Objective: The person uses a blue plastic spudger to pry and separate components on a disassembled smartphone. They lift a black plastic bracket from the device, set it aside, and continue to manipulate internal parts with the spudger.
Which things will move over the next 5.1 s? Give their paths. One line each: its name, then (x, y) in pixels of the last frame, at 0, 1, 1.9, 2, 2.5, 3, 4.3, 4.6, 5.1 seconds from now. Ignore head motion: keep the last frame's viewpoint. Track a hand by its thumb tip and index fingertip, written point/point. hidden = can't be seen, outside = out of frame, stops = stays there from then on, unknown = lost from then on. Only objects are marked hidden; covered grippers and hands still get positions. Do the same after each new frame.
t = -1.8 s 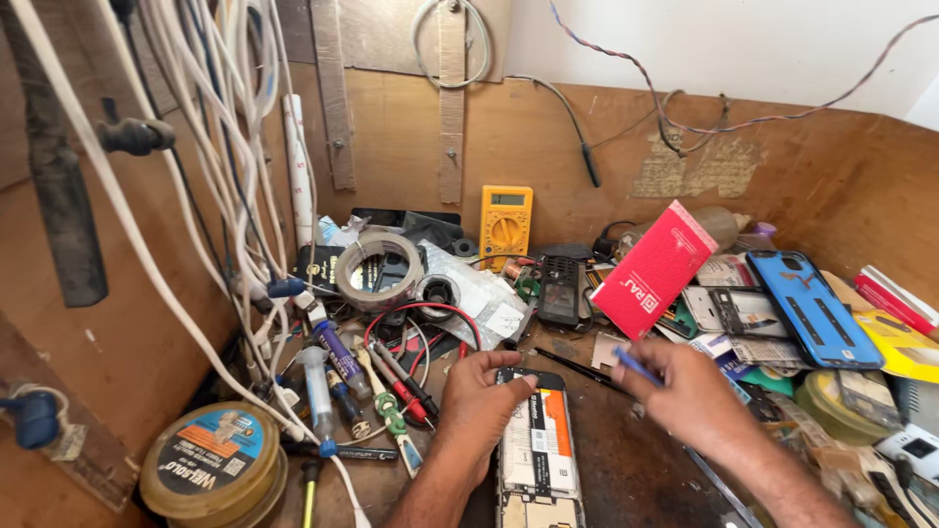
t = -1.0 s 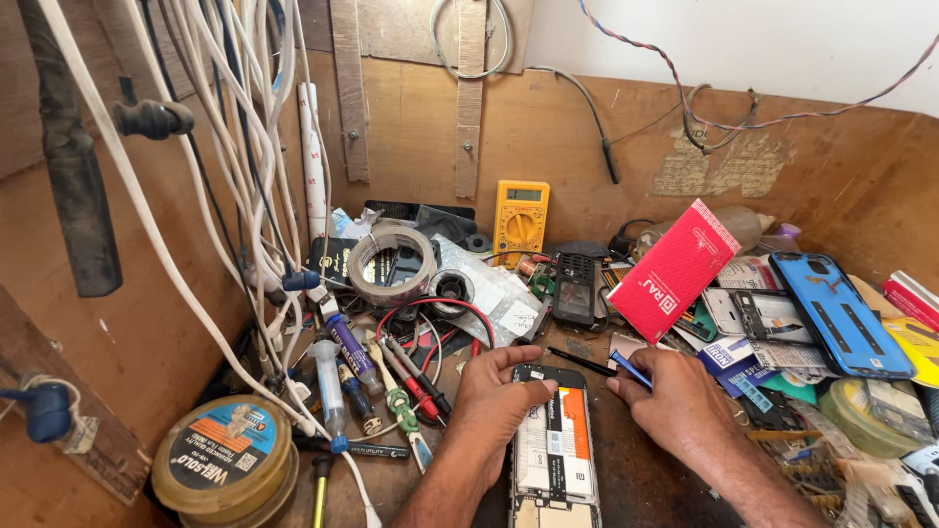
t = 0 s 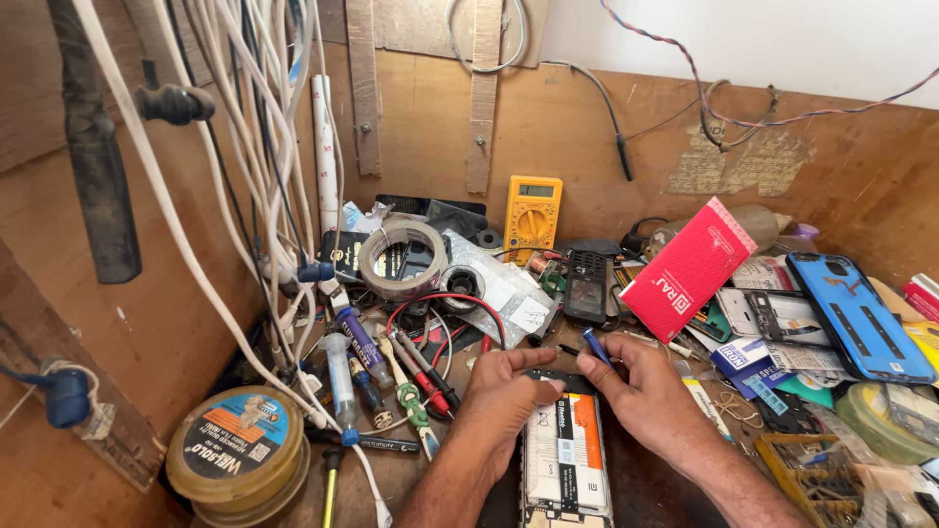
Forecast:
blue plastic spudger: (599, 351) (704, 412) (698, 384) (692, 380) (668, 336) (680, 316) (651, 285) (655, 276) (673, 282)
disassembled smartphone: (565, 458) (690, 492) (689, 430) (685, 425) (662, 383) (673, 361) (646, 339) (629, 325) (638, 325)
left hand: (561, 389)/(554, 356) (685, 439)/(661, 405) (685, 400)/(669, 383) (681, 394)/(666, 377) (657, 352)/(642, 337) (670, 330)/(652, 317) (643, 301)/(625, 286) (627, 289)/(610, 276) (635, 287)/(618, 273)
right hand: (580, 360)/(581, 363) (688, 422)/(679, 413) (690, 391)/(688, 389) (684, 386)/(682, 384) (658, 342)/(657, 343) (671, 320)/(670, 325) (646, 291)/(646, 295) (645, 278)/(648, 271) (661, 287)/(668, 289)

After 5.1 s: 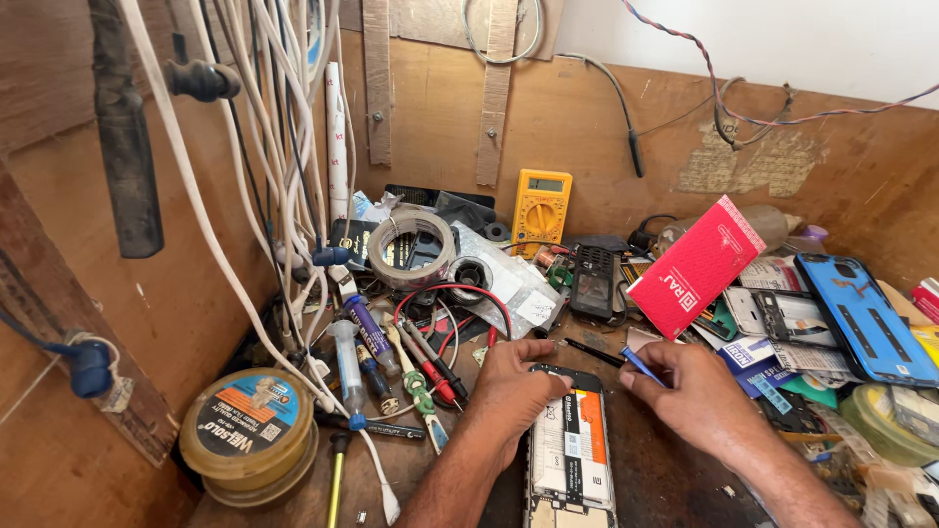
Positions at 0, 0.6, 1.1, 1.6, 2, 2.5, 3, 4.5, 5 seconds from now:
blue plastic spudger: (643, 368) (602, 357) (582, 316) (543, 287) (528, 284) (543, 296) (536, 288) (546, 280) (509, 251)
disassembled smartphone: (569, 455) (546, 430) (526, 421) (515, 374) (498, 372) (503, 384) (496, 371) (473, 341) (407, 329)
left hand: (568, 384)/(549, 346) (544, 365)/(527, 335) (526, 356)/(516, 325) (515, 316)/(506, 290) (502, 312)/(496, 286) (508, 324)/(498, 295) (501, 312)/(493, 287) (473, 279)/(471, 258) (408, 257)/(415, 235)
right hand: (621, 378)/(636, 378) (579, 366)/(599, 365) (562, 326)/(567, 327) (527, 296)/(530, 302) (514, 297)/(519, 304) (527, 311)/(522, 312) (508, 301)/(513, 304) (520, 291)/(541, 293) (486, 254)/(507, 261)

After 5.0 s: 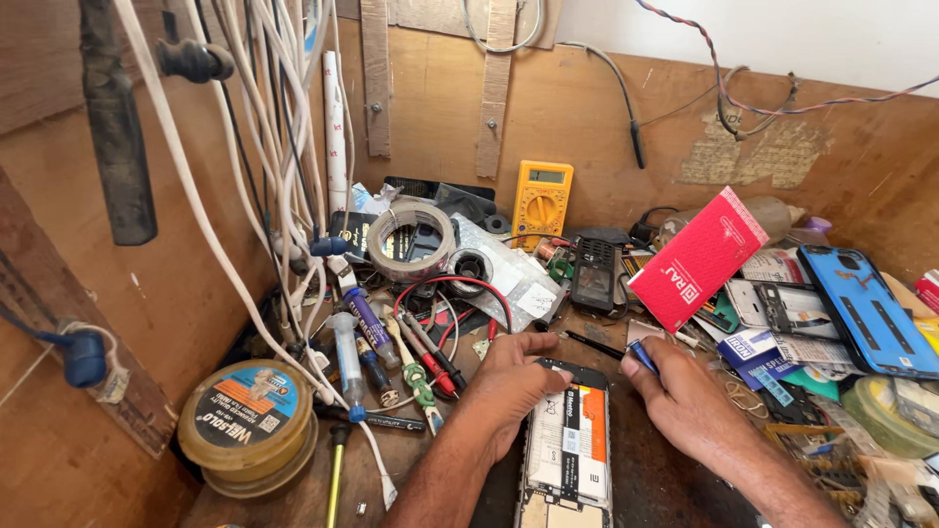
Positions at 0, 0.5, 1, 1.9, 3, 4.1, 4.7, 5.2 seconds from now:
blue plastic spudger: (646, 359) (603, 370) (583, 361) (636, 415) (536, 315) (618, 275) (608, 298) (603, 306)
disassembled smartphone: (566, 447) (547, 478) (528, 480) outside (524, 415) (562, 412) (566, 422) (570, 410)
left hand: (565, 380)/(550, 341) (536, 398)/(534, 359) (507, 410)/(516, 353) (518, 488)/(544, 415) (502, 355)/(515, 315) (540, 357)/(550, 328) (534, 351)/(551, 335) unknown
right hand: (626, 364)/(639, 366) (581, 387)/(579, 383) (557, 373)/(553, 369) (585, 427)/(602, 417) (505, 326)/(504, 318) (600, 277)/(590, 289) (621, 288)/(631, 265) (617, 299)/(619, 277)

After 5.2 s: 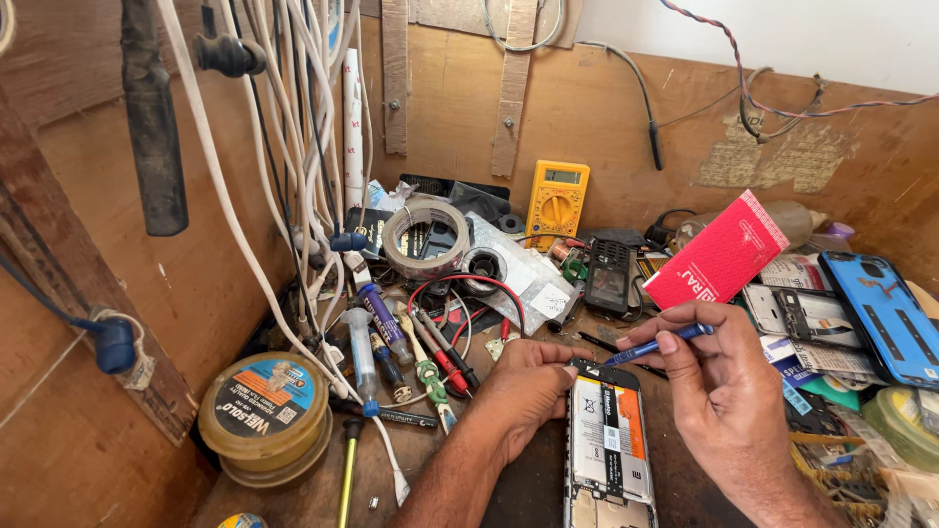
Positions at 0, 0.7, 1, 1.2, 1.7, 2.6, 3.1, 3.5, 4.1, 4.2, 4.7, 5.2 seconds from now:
blue plastic spudger: (653, 346) (650, 332) (647, 330) (642, 326) (643, 337) (658, 354) (744, 450) outside hidden hidden hidden hidden
disassembled smartphone: (609, 438) (612, 422) (612, 416) (610, 407) (622, 422) (633, 477) outside outside hidden hidden hidden hidden
right hand: (667, 340)/(668, 318) (661, 327)/(665, 311) (659, 325)/(663, 310) (652, 323)/(655, 308) (636, 338)/(642, 327) (634, 367)/(651, 346) (693, 470)/(722, 430) outside unknown

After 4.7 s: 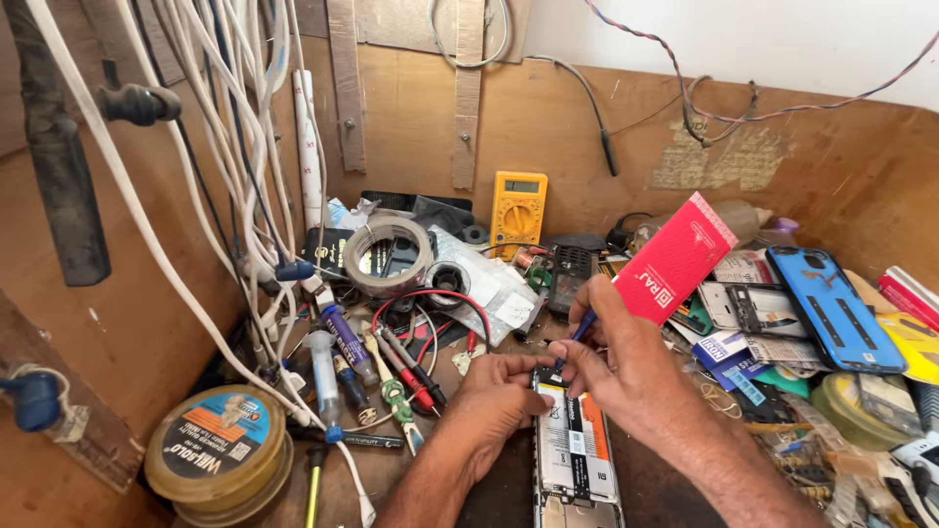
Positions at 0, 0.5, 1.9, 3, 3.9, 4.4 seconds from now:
blue plastic spudger: (578, 333) (641, 382) (670, 397) (659, 378) (625, 381) (629, 362)
disassembled smartphone: (574, 452) (606, 498) (573, 462) (580, 438) (596, 422) (602, 411)
left hand: (549, 406)/(561, 368) (581, 449)/(587, 399) (567, 414)/(569, 396) (581, 406)/(583, 390) (595, 393)/(595, 381) (600, 383)/(602, 376)
right hand: (561, 341)/(574, 311) (613, 393)/(639, 363) (655, 406)/(662, 397) (649, 385)/(659, 379) (609, 384)/(619, 380) (618, 367)/(615, 373)

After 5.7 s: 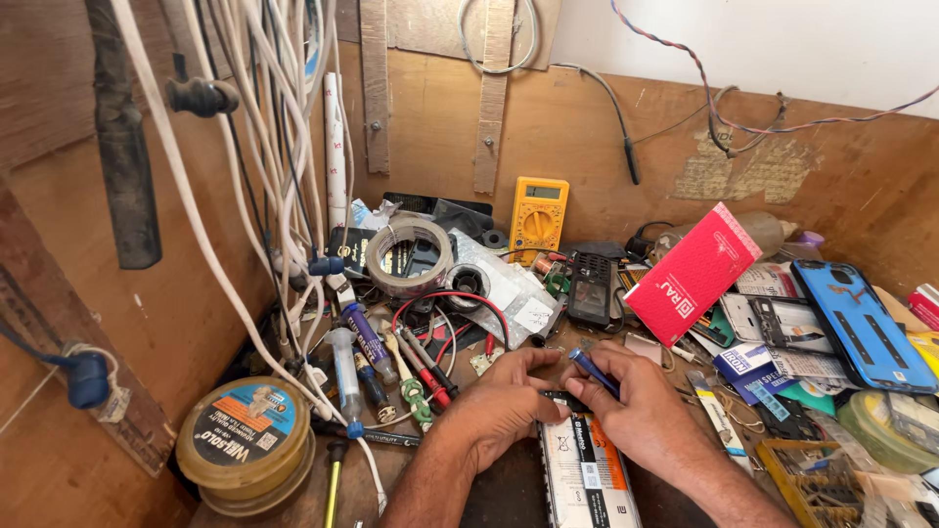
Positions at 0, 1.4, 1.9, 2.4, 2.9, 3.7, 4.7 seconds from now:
blue plastic spudger: (596, 374) (617, 359) (654, 332) (637, 342) (635, 344) (607, 327) (596, 302)
disassembled smartphone: (588, 481) (598, 462) (602, 444) (604, 433) (606, 430) (591, 411) (582, 398)
left hand: (563, 417)/(561, 359) (575, 403)/(568, 355) (578, 388)/(575, 351) (579, 383)/(576, 342) (579, 379)/(577, 342) (573, 362)/(580, 332) (565, 348)/(578, 330)
right hand: (572, 386)/(580, 388) (593, 367)/(591, 363) (634, 343)/(634, 329) (633, 347)/(640, 316) (631, 351)/(634, 322) (598, 327)/(611, 314) (582, 311)/(597, 293)

